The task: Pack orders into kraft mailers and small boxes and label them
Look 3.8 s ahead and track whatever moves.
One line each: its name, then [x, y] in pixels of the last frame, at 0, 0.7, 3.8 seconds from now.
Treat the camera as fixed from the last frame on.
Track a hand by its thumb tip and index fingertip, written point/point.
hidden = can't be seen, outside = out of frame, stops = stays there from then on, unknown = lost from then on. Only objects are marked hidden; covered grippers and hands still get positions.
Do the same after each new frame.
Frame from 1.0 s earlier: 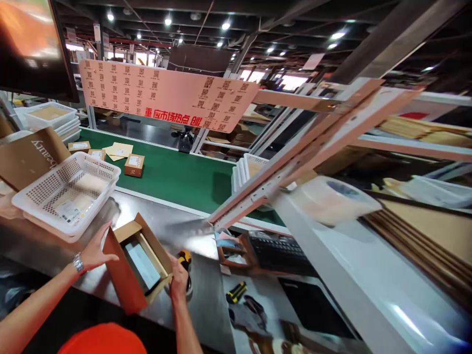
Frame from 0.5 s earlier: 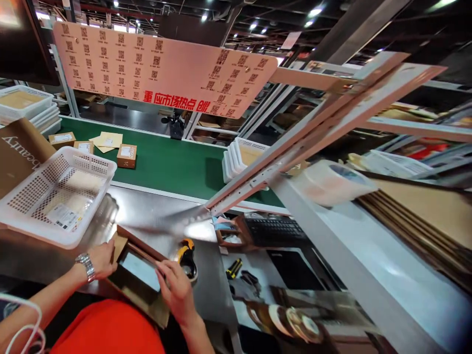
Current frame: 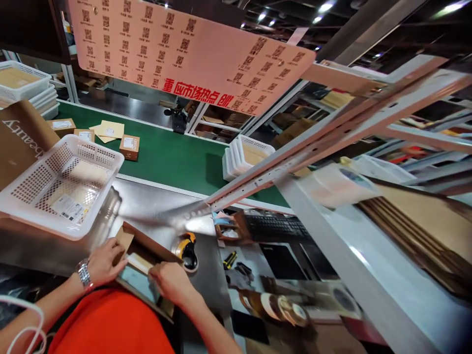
yellow tape dispenser: [187, 252] [187, 252] [156, 257]
left hand: [125, 258]/[124, 253] [131, 258]/[120, 230] [114, 220]/[114, 228]

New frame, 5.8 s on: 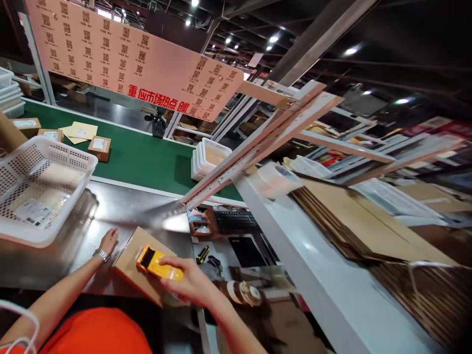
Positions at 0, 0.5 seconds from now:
small brown cardboard box: [144, 265] [125, 248]
yellow tape dispenser: [159, 265] [123, 234]
left hand: [120, 229]/[120, 233] [142, 303]/[143, 280]
right hand: [165, 283]/[159, 266] [120, 242]/[120, 230]

